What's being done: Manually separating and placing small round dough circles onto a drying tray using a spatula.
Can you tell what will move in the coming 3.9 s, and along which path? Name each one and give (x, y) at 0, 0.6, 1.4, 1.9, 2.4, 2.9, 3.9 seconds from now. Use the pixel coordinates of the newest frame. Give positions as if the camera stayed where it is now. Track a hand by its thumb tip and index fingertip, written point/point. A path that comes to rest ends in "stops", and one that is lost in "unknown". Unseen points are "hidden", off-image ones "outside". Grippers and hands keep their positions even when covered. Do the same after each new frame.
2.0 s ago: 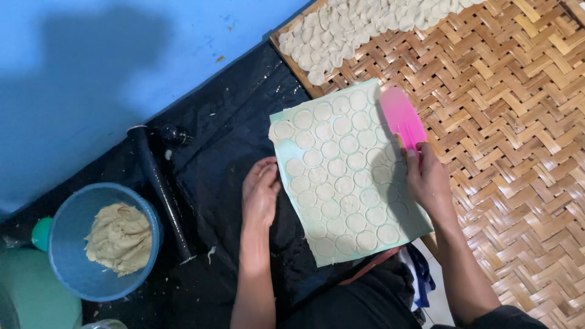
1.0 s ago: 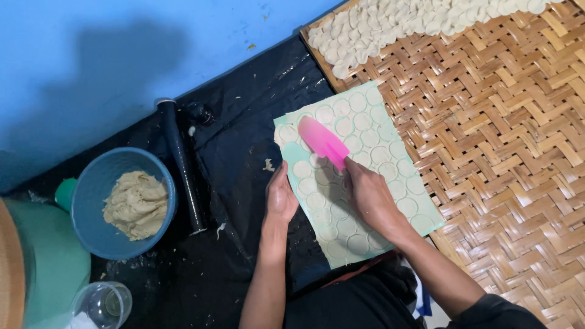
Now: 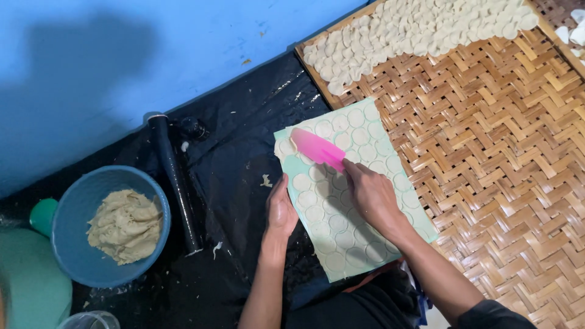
pink plastic spatula: (321, 151) (322, 152) (328, 152) (316, 148) (326, 157) (353, 131) (381, 85)
round dough circle: (287, 146) (289, 146) (296, 143) (281, 140) (295, 150) (324, 117) (350, 80)
right hand: (347, 177)/(343, 162) (351, 177)/(344, 163) (351, 173)/(348, 169) (340, 166)/(339, 173) (353, 176)/(351, 173) (373, 159)/(369, 158) (406, 101)/(403, 90)

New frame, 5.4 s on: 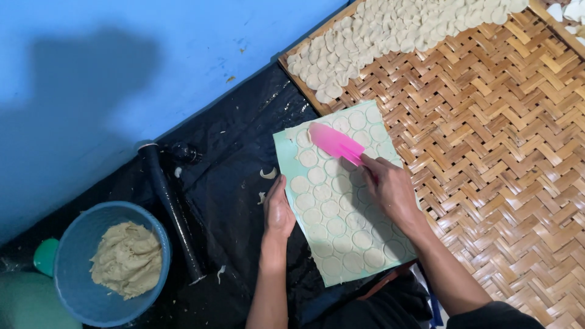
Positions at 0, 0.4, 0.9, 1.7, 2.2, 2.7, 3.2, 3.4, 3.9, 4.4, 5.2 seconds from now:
pink plastic spatula: (339, 144) (337, 146) (343, 148) (397, 73) (399, 87) (342, 155) (344, 158) (340, 158) (341, 155) (394, 78) (398, 78)
round dough circle: (305, 138) (306, 138) (307, 142) (372, 61) (364, 63) hidden hidden hidden hidden hidden hidden
round dough circle: (309, 158) (309, 158) (309, 158) (309, 158) (309, 158) (309, 158) (309, 158) (307, 153) (308, 144) (364, 63) (363, 71)
right hand: (363, 172)/(361, 158) (361, 169)/(360, 158) (368, 175)/(363, 165) (409, 93)/(413, 89) (414, 114)/(419, 105) (366, 180)/(369, 169) (365, 181)/(368, 171) (363, 179)/(366, 170) (364, 179)/(362, 169) (409, 100)/(414, 94) (412, 111)/(417, 99)

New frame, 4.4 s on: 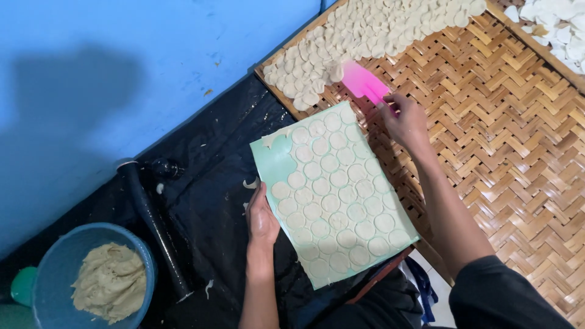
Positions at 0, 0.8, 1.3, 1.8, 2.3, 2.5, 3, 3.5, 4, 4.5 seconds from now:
pink plastic spatula: (367, 84) (369, 84) (339, 143) (338, 148) (338, 148) (337, 148) (327, 150) (380, 85) (376, 75) (358, 133)
round dough circle: (301, 135) (301, 135) (301, 135) (301, 135) (301, 135) (301, 135) (297, 139) (355, 68) (351, 63) (351, 63)
right hand: (382, 104)/(387, 98) (385, 115)/(389, 103) (359, 168)/(364, 158) (359, 172)/(363, 164) (358, 172)/(362, 163) (358, 171)/(361, 163) (349, 172)/(352, 163) (391, 109)/(394, 104) (390, 95)/(394, 89) (380, 159)/(383, 148)

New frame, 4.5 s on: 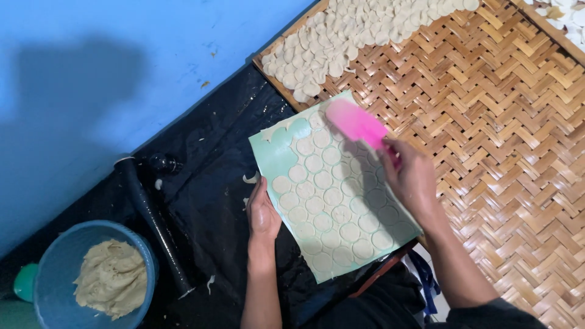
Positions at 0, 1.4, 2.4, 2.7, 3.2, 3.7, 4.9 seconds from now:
pink plastic spatula: (360, 125) (344, 151) (339, 153) (339, 149) (392, 62) (397, 52) (354, 134)
round dough circle: (305, 146) (305, 146) (306, 146) (307, 138) (366, 45) (363, 49) (363, 49)
right hand: (383, 152)/(387, 140) (367, 176)/(370, 166) (360, 174)/(365, 165) (364, 171)/(365, 162) (404, 86)/(410, 81) (411, 82)/(415, 71) (374, 157)/(381, 152)

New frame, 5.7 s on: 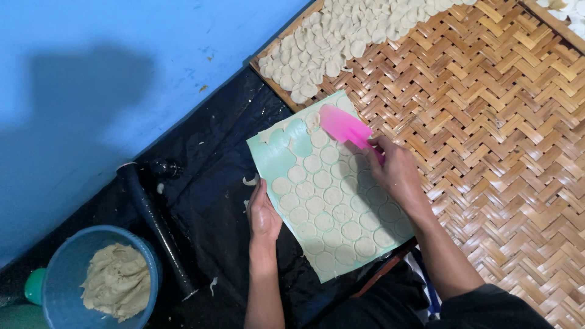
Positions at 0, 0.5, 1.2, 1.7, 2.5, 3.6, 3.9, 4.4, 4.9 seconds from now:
pink plastic spatula: (347, 128) (341, 128) (391, 56) (393, 51) (373, 143) (365, 127) (372, 123) (402, 63) (410, 62)
round dough circle: (314, 120) (309, 117) (364, 39) (365, 43) hidden hidden hidden hidden hidden
round dough circle: (330, 113) (330, 113) (330, 113) (330, 113) (330, 113) (339, 110) (341, 105) (378, 44) (379, 51)
right hand: (365, 151)/(372, 143) (363, 152)/(363, 147) (401, 78)/(408, 74) (402, 79)/(412, 68) (387, 174)/(394, 162) (383, 153)/(387, 144) (388, 153)/(388, 146) (413, 87)/(418, 84) (420, 87)/(429, 82)

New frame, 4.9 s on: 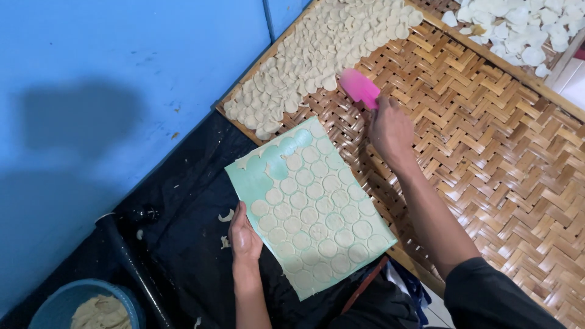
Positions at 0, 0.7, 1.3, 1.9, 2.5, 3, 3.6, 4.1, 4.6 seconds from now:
pink plastic spatula: (362, 90) (330, 163) (332, 148) (337, 145) (326, 166) (335, 155) (363, 87) (368, 80) (343, 143)
green plastic sheet with cut dough: (309, 207) (310, 204) (311, 206) (311, 206) (310, 206) (311, 205) (310, 207) (309, 205) (304, 194)
round dough circle: (294, 162) (294, 162) (294, 162) (294, 162) (295, 161) (306, 143) (339, 73) stops
left hand: (240, 203)/(250, 191) (242, 203)/(252, 190) (242, 203)/(252, 191) (241, 204)/(252, 191) (241, 202)/(253, 189) (242, 203)/(251, 191) (241, 203)/(251, 192) (241, 203)/(250, 191) (236, 195)/(246, 179)
right hand: (374, 110)/(381, 105) (351, 187)/(354, 176) (351, 172)/(355, 162) (357, 173)/(359, 161) (347, 185)/(351, 177) (356, 178)/(357, 171) (375, 108)/(379, 102) (378, 106)/(386, 91) (364, 169)/(364, 157)

